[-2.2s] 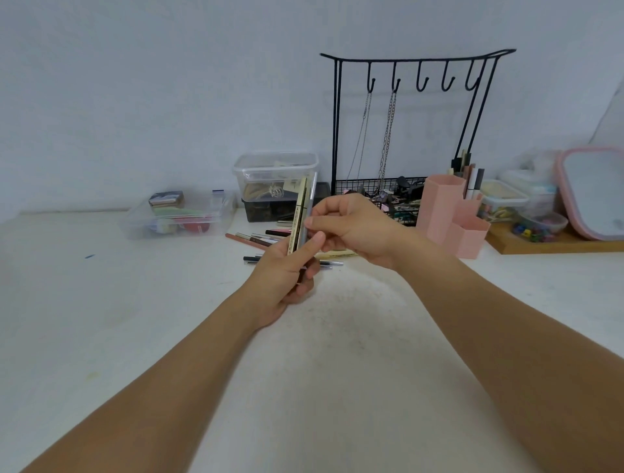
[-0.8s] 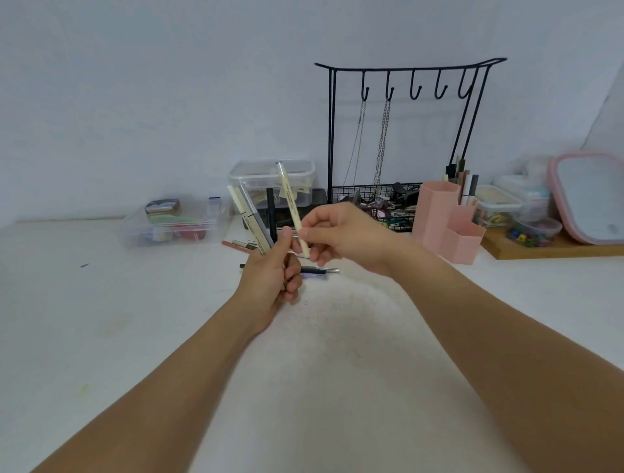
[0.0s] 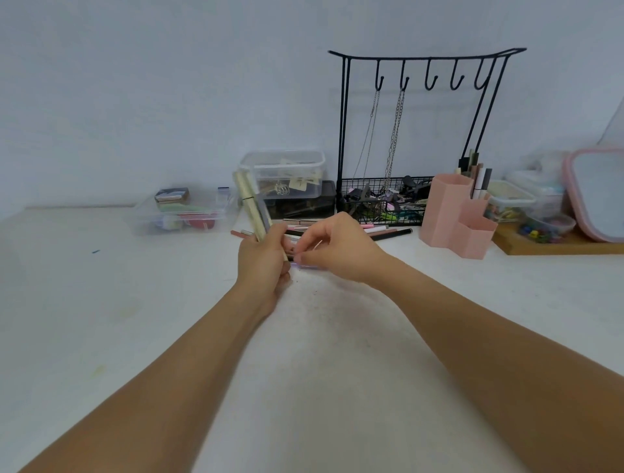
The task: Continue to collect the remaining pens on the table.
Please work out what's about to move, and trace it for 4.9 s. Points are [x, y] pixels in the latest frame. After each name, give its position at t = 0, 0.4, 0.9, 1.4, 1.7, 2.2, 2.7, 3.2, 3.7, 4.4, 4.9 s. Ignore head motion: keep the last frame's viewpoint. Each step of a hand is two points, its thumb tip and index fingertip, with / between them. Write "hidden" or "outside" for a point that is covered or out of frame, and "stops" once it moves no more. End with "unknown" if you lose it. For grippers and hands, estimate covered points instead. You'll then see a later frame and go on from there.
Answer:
bunch of assorted pens: [259, 224] [233, 219] [252, 218] [275, 217] [267, 219] [244, 219] [247, 219] [263, 218] [256, 218] [257, 218] [262, 218]
thin lavender pen: [302, 266] [299, 264] [307, 211] [282, 226] [278, 228] hidden hidden hidden hidden hidden hidden
navy pen: [291, 258] [291, 258] [291, 258] [291, 258] [300, 257] [313, 255] [312, 255] [273, 209] [259, 212] [261, 214] [266, 213]
slim gray pen: hidden hidden hidden hidden hidden hidden hidden hidden [326, 266] [324, 278] [333, 207]
left hand: [286, 227]/[288, 244] [252, 229]/[252, 241] [278, 222]/[274, 246] [301, 220]/[306, 240] [293, 228]/[300, 243] [277, 227]/[264, 242] [273, 216]/[276, 241] [302, 220]/[299, 237] [281, 213]/[275, 241] [288, 217]/[278, 242] [303, 215]/[295, 237]
right hand: [299, 258]/[299, 252] [317, 261]/[318, 269] [333, 229]/[333, 237] [290, 247]/[288, 245] [288, 256]/[292, 249] [340, 263]/[340, 260] [341, 260]/[340, 264] [287, 251]/[281, 252] [309, 251]/[315, 246] [327, 283]/[339, 277] [329, 223]/[329, 232]

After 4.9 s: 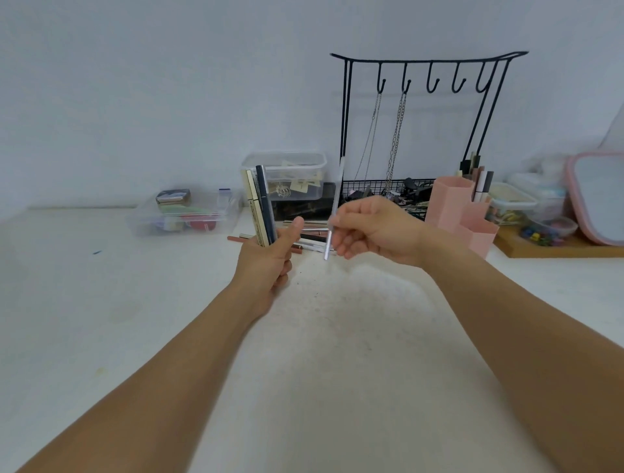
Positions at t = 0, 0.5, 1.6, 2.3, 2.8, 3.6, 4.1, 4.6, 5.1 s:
bunch of assorted pens: [263, 219] [290, 227] [277, 224] [296, 233] [273, 222] [297, 233] [272, 226] stops
navy pen: [267, 215] [294, 222] [282, 220] [281, 217] [280, 214] [277, 214] [275, 214] [276, 212] [272, 207]
slim gray pen: [334, 209] [300, 220] [286, 215] hidden hidden hidden hidden hidden hidden
black pen with gold cap: [395, 235] [395, 235] [364, 234] [303, 228] [282, 220] [302, 232] hidden hidden hidden
dusty rose pen: hidden hidden [354, 243] [359, 242] [362, 241] [334, 206] [304, 226] [297, 236] [288, 230]
left hand: [304, 217]/[296, 239] [320, 251]/[316, 256] [312, 230]/[300, 247] [324, 242]/[314, 253] [304, 222]/[290, 243] [323, 240]/[316, 258] [300, 217]/[316, 247] [310, 220]/[310, 248] [312, 231]/[308, 240]
right hand: [330, 225]/[330, 234] [298, 246]/[301, 249] [365, 235]/[366, 235] [307, 224]/[306, 227] [376, 242]/[372, 242] [336, 204]/[334, 207] [306, 223]/[305, 225] [306, 233]/[298, 234] [345, 249]/[346, 247]

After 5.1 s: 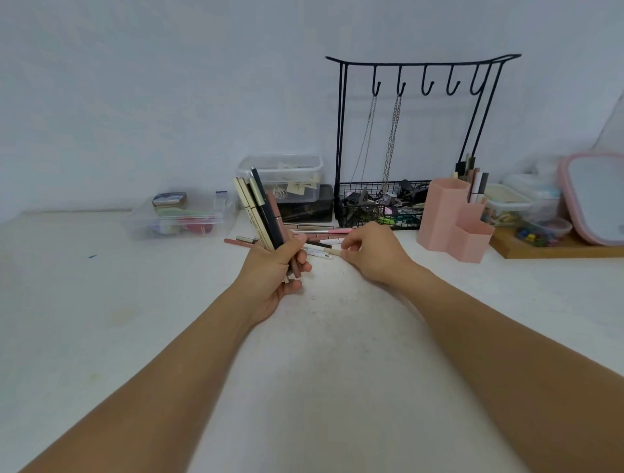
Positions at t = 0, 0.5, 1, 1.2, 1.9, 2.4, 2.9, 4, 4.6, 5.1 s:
bunch of assorted pens: [267, 226] [255, 223] [278, 228] [288, 231] [272, 227] [269, 225] [271, 226] [263, 225] [263, 225] [254, 223]
navy pen: [268, 210] [260, 212] [291, 220] [299, 222] hidden hidden hidden hidden hidden hidden
dusty rose pen: [285, 232] [269, 218] [297, 227] [305, 222] hidden hidden hidden hidden hidden hidden
white pen with beige ends: [324, 250] [333, 217] [321, 237] [306, 248] [287, 238] [283, 228] [284, 228] hidden hidden hidden
white pen: hidden [351, 239] [351, 239] [351, 239] [351, 239] [346, 245] [319, 212] [276, 221] [272, 218] [261, 216]
pink and silver pen: hidden hidden hidden hidden [334, 231] [334, 231] hidden [338, 226] [340, 231] [281, 224]
left hand: [308, 233]/[304, 243] [288, 220]/[285, 242] [309, 226]/[310, 254] [322, 235]/[315, 255] [309, 233]/[302, 240] [304, 226]/[291, 245] [304, 225]/[302, 245] [298, 228]/[292, 244] [296, 222]/[289, 251] [295, 218]/[294, 244]
right hand: [342, 251]/[343, 249] [364, 193]/[360, 192] [346, 180]/[339, 186] [328, 195]/[323, 197] [360, 247]/[358, 236] [370, 244]/[366, 240] [319, 229]/[318, 229] [362, 244]/[358, 237] [362, 236]/[363, 244] [294, 248]/[293, 251]

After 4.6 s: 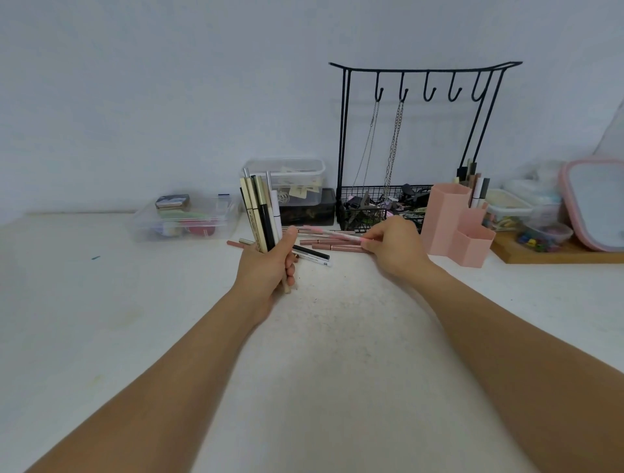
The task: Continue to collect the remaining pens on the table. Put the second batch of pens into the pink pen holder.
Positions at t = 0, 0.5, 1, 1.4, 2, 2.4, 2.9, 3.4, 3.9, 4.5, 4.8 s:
bunch of assorted pens: [265, 228] [257, 226] [273, 231] [303, 236] [319, 234] [354, 236] [485, 223] [464, 247] [489, 125] [413, 174] [417, 180]
pink pen holder: [457, 227] [457, 227] [457, 227] [457, 227] [457, 227] [457, 227] [455, 223] [435, 235] [428, 236] stops
pink and silver pen: [341, 235] [284, 228] [286, 223] hidden hidden hidden hidden hidden hidden hidden hidden
left hand: [298, 226]/[291, 255] [298, 222]/[296, 247] [308, 241]/[305, 254] [312, 270]/[317, 263] [283, 232]/[323, 232] [302, 233]/[321, 243] [318, 241]/[332, 257] [316, 242]/[330, 259] stops
right hand: [363, 240]/[364, 248] [296, 251]/[295, 254] [296, 275]/[300, 260] [278, 236]/[287, 246] [294, 225]/[300, 230] [334, 228]/[344, 238] [468, 217]/[471, 221] [447, 247]/[444, 245] [444, 119]/[458, 125] [400, 186]/[415, 188] [397, 195]/[411, 172]

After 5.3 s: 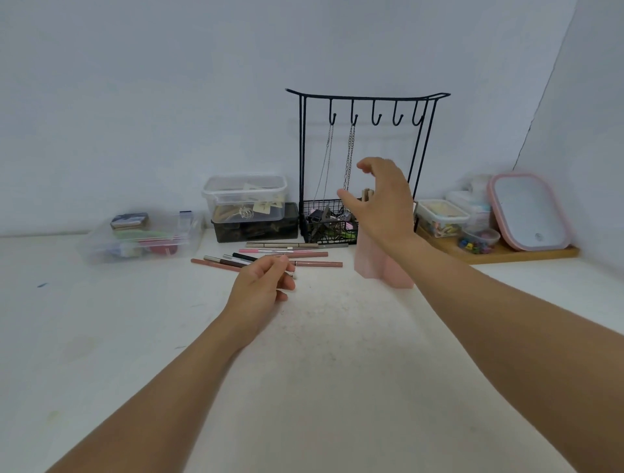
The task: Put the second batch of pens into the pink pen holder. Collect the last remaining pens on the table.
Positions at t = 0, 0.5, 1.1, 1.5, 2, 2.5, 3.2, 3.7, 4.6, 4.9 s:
slim gray pen with silver cap: hidden hidden [281, 257] [277, 233] [231, 245] [231, 238] [242, 236] [245, 236] [232, 239] [232, 239]
slim gray pen: hidden hidden [328, 273] [328, 273] [328, 273] [328, 273] [302, 249] [247, 239] [239, 240] [239, 240]
left hand: [283, 256]/[295, 270] [232, 266]/[233, 251] [248, 273]/[250, 260] [247, 256]/[247, 250] [240, 241]/[263, 252] [234, 244]/[252, 260] [249, 249]/[261, 257] [250, 249]/[261, 262] [241, 254]/[256, 260] [241, 255]/[257, 259]
right hand: [342, 188]/[358, 168] [294, 249]/[293, 232] [291, 258]/[291, 260] [292, 241]/[292, 242] [269, 267]/[263, 266] [322, 257]/[326, 252] [314, 255]/[312, 256] [253, 265]/[255, 264] [305, 279]/[315, 267] [306, 277]/[314, 269]

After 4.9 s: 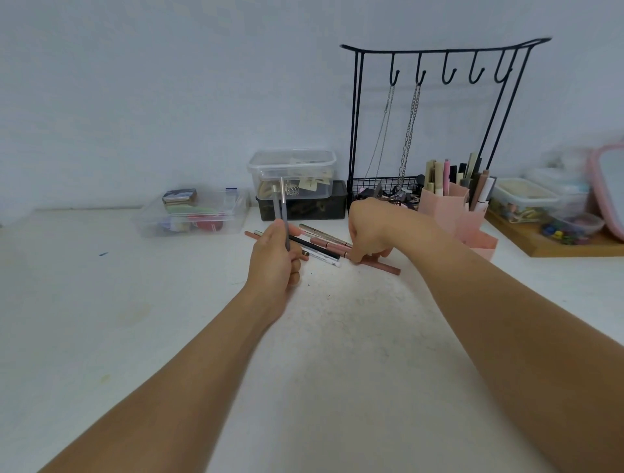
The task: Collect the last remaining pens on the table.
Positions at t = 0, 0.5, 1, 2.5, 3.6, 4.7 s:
slim gray pen with silver cap: [277, 215] [276, 212] hidden [273, 213] [241, 217] [251, 215]
slim gray pen: [285, 215] [283, 209] [289, 203] [277, 209] [245, 211] [255, 209]
dusty rose pen: [343, 250] [327, 216] [285, 219] [285, 218] [249, 217] [260, 216]
dusty rose pen: [369, 262] [369, 262] [369, 262] [300, 221] [256, 217] [264, 217]
pink and silver pen: hidden [325, 243] [325, 243] [325, 243] [318, 242] [268, 213]
left hand: [286, 232]/[302, 237] [292, 216]/[298, 234] [291, 225]/[305, 234] [292, 219]/[310, 230] [275, 219]/[276, 241] [283, 221]/[292, 235]
right hand: [353, 260]/[362, 252] [332, 234]/[343, 237] [294, 249]/[302, 252] [302, 232]/[302, 239] [336, 252]/[338, 253] [288, 248]/[293, 248]

